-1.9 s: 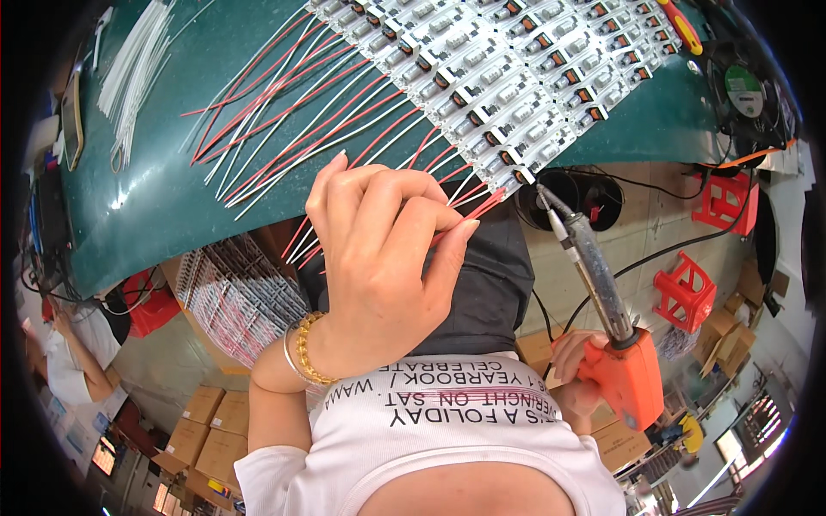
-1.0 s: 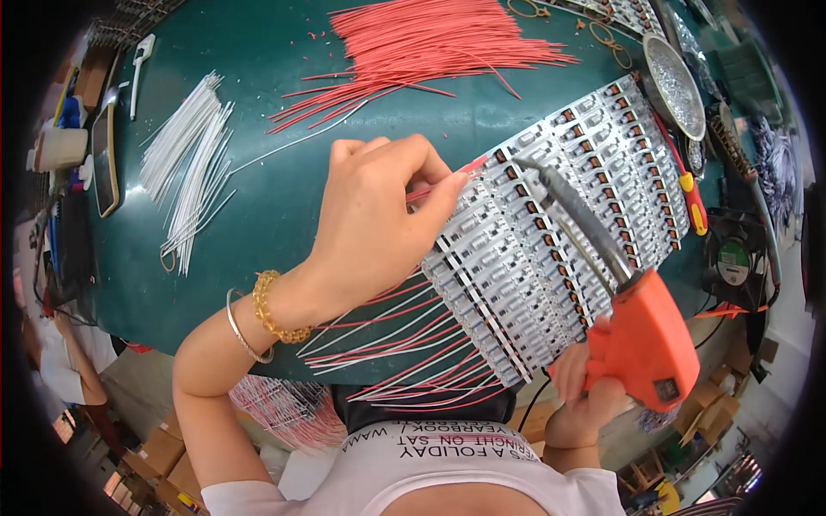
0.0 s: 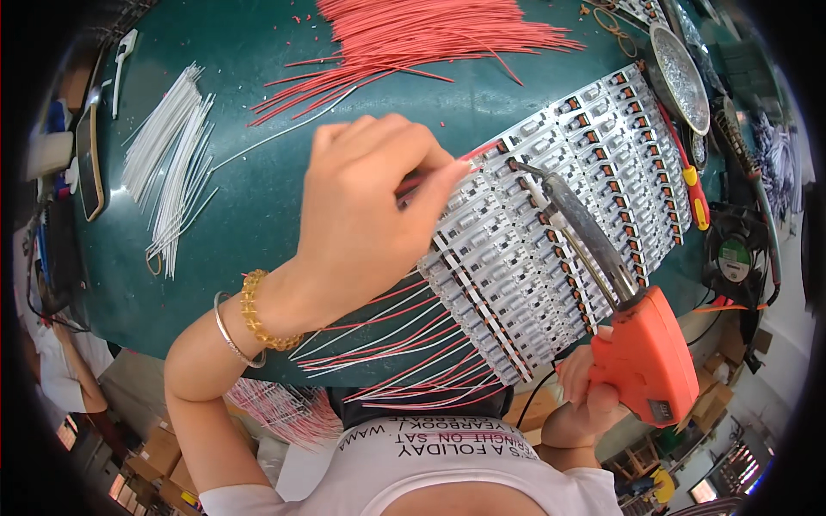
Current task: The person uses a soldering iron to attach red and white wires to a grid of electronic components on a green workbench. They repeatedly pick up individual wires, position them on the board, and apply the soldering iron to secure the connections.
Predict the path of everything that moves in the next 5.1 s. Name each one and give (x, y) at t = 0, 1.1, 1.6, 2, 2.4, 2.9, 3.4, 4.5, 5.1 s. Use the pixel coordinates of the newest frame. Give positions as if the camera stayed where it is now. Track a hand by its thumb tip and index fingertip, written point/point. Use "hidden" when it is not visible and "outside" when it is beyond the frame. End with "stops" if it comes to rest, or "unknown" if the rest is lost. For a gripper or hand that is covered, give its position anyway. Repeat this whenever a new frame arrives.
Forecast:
orange soldering gun: (632, 313) (625, 329) (623, 335) (614, 338) (619, 337) (632, 344) (640, 349) (619, 350) (604, 358)
small bunch of red wires: (426, 181) (441, 207) (454, 231) (454, 229) (453, 230) (482, 218) (501, 207) (490, 226) (498, 241)
left hand: (452, 170)/(433, 178) (458, 197)/(445, 207) (461, 224)/(459, 221) (460, 217)/(461, 217) (461, 217)/(460, 218) (444, 234)/(465, 220) (483, 218)/(483, 223) (487, 225)/(480, 235) (489, 242)/(490, 250)
right hand: (593, 398)/(605, 324) (589, 419)/(603, 337) (585, 415)/(598, 343) (586, 418)/(584, 357) (595, 422)/(597, 344) (606, 418)/(600, 346) (609, 422)/(602, 339) (587, 422)/(589, 348) (562, 409)/(553, 396)

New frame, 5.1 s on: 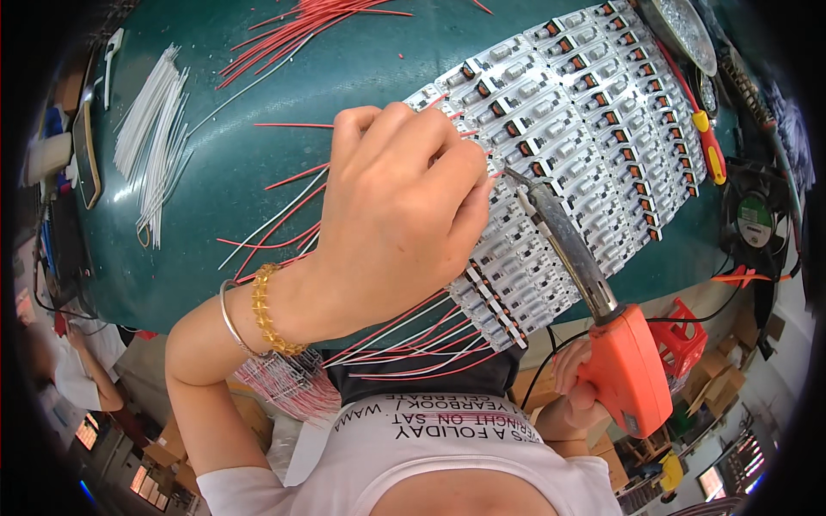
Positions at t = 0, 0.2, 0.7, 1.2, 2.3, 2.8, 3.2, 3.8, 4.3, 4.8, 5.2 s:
orange soldering gun: (614, 326) (629, 330) (655, 323) (649, 323) (651, 338) (642, 350) (616, 339) (636, 348) (614, 344) (629, 352) (647, 353)
bunch of red wires: hidden hidden hidden outside (461, 190) (479, 201) (477, 203) (476, 182) (497, 204) (495, 204) (505, 213)
left hand: (469, 183)/(467, 189) (470, 182)/(466, 189) (452, 5)/outside outside (448, 190)/(448, 185) (462, 197)/(466, 195) (465, 198)/(464, 197) (484, 192)/(477, 188) (485, 211)/(477, 208) (486, 210)/(480, 206) (469, 214)/(499, 208)
right hand: (566, 383)/(559, 369) (583, 404)/(576, 351) (612, 399)/(612, 311) (610, 397)/(609, 313) (607, 414)/(611, 328) (593, 429)/(602, 341) (574, 405)/(574, 359) (583, 426)/(601, 339) (570, 391)/(569, 365) (577, 417)/(592, 341) (601, 418)/(610, 336)

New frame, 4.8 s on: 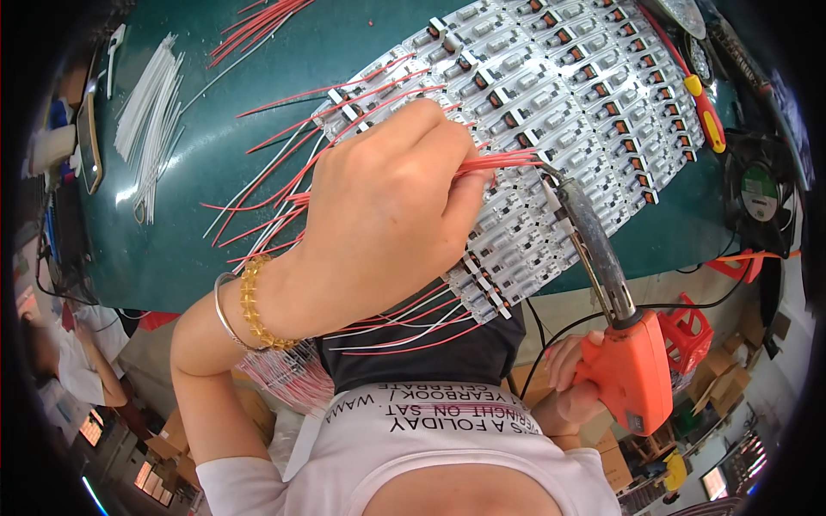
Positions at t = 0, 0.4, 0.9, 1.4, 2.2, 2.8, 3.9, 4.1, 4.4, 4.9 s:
orange soldering gun: (629, 332) (649, 331) (654, 331) (659, 321) (654, 353) (605, 338) (636, 348) (628, 356) (609, 353) (615, 354)
bunch of red wires: (471, 165) (482, 172) (475, 163) (470, 188) (484, 168) (492, 171) (466, 240) (488, 221) stops
left hand: (463, 171)/(456, 166) (444, 174)/(474, 167) (435, 156)/(452, 150) (441, 182)/(479, 166) (483, 184)/(484, 163) (488, 187)/(480, 167) (469, 223)/(469, 214) (492, 226)/(486, 221) (494, 219)/(488, 214) (488, 221)/(485, 217)
right hand: (573, 404)/(588, 320) (599, 405)/(607, 314) (606, 396)/(613, 314) (613, 388)/(616, 308) (607, 416)/(616, 331) (562, 395)/(552, 371) (591, 413)/(600, 329) (578, 425)/(595, 341) (557, 401)/(575, 356) (554, 413)/(577, 350)

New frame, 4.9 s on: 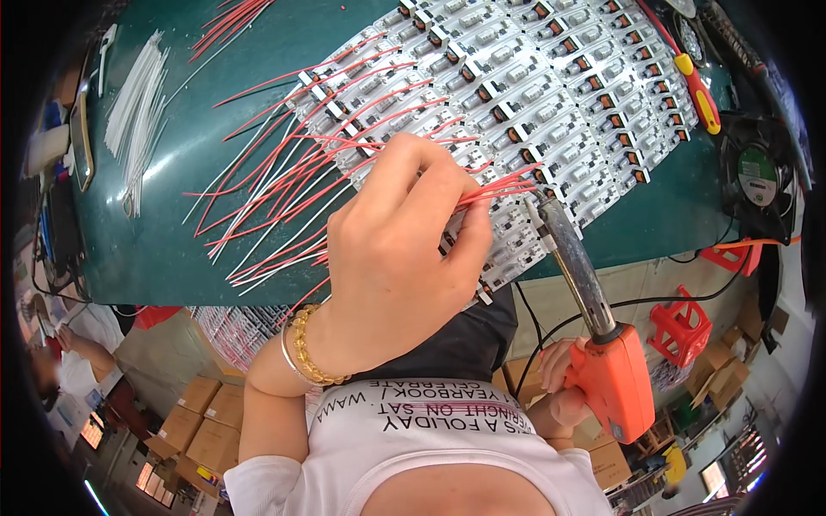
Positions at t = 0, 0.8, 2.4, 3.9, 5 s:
orange soldering gun: (609, 346) (623, 363) (628, 375) (596, 375) (596, 381)
bunch of red wires: (471, 197) (486, 215) (510, 223) (521, 236) (533, 254)
left hand: (467, 202)/(462, 196) (482, 218)/(478, 213) (492, 228)/(491, 241) (497, 240)/(500, 246) (510, 253)/(512, 265)
right hand: (545, 408)/(570, 342) (565, 425)/(591, 339) (578, 439)/(596, 360) (550, 419)/(577, 362) (547, 425)/(568, 364)

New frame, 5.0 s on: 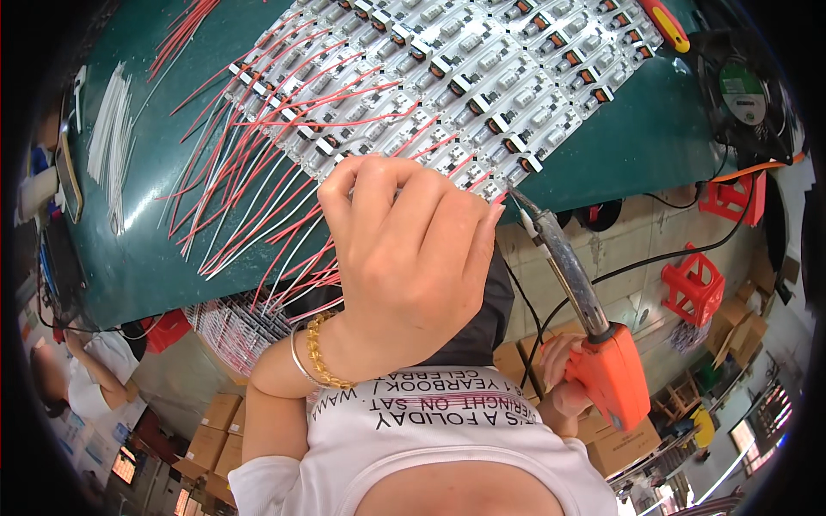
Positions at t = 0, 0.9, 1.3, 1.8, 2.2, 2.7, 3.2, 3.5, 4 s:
orange soldering gun: (604, 344) (610, 349) (708, 307) hidden (771, 104) (780, 160) (759, 167) (753, 181) (729, 185)
bunch of red wires: (496, 203) (498, 200) (504, 221) (194, 90) hidden hidden hidden hidden hidden
bunch of white wires: hidden hidden hidden hidden hidden hidden hidden (129, 121) (121, 154)
single white wire: (160, 79) (160, 79) (160, 79) (160, 79) (160, 79) (156, 82) (125, 155) hidden hidden
left hand: (471, 207)/(470, 217) (475, 206)/(475, 215) (480, 240)/(490, 211) (199, 87)/(193, 93) (184, 0)/outside (159, 109)/(154, 105) (135, 176)/(126, 158) (130, 144)/(130, 133) (115, 149)/(115, 151)
right hand: (555, 399)/(571, 330) (558, 400)/(576, 329) (646, 366)/(671, 268) (704, 10)/(697, 47) (750, 153)/(736, 127) (740, 233)/(741, 153) (728, 230)/(728, 156) (715, 261)/(716, 173) (689, 267)/(693, 178)

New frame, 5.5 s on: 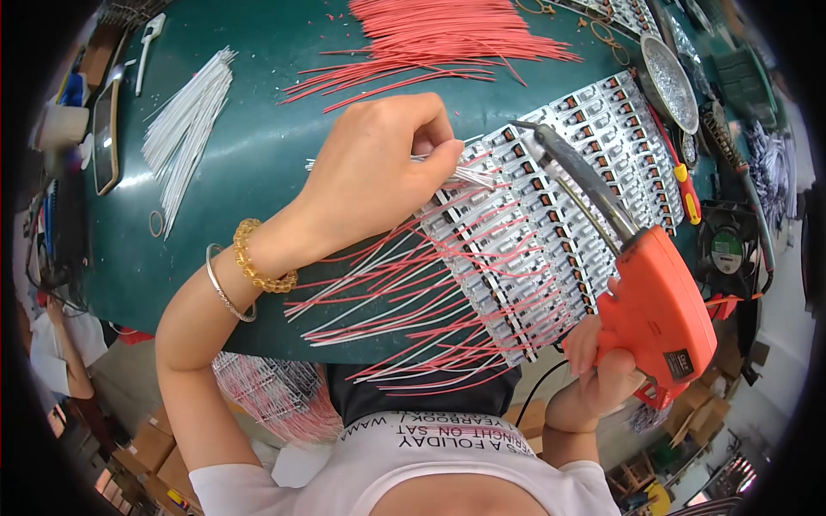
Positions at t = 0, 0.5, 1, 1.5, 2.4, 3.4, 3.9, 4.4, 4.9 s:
orange soldering gun: (643, 258) (621, 256) (632, 271) (632, 284) (629, 280) (634, 290) (624, 299) (628, 307) (630, 322)
bunch of white wires: (432, 165) (437, 175) (438, 168) (444, 177) (452, 180) (453, 185) (458, 192) (458, 190) (468, 206)
left hand: (454, 151)/(438, 149) (454, 154)/(437, 156) (454, 150)/(440, 147) (460, 167)/(452, 163) (451, 169)/(447, 164) (450, 173)/(447, 169) (454, 180)/(451, 173) (454, 178)/(453, 173) (470, 195)/(467, 192)
right hand: (625, 362)/(612, 277) (607, 354)/(599, 298) (601, 368)/(611, 297) (612, 374)/(608, 300) (616, 365)/(606, 304) (617, 369)/(609, 309) (598, 378)/(599, 325) (618, 380)/(605, 317) (601, 392)/(604, 331)

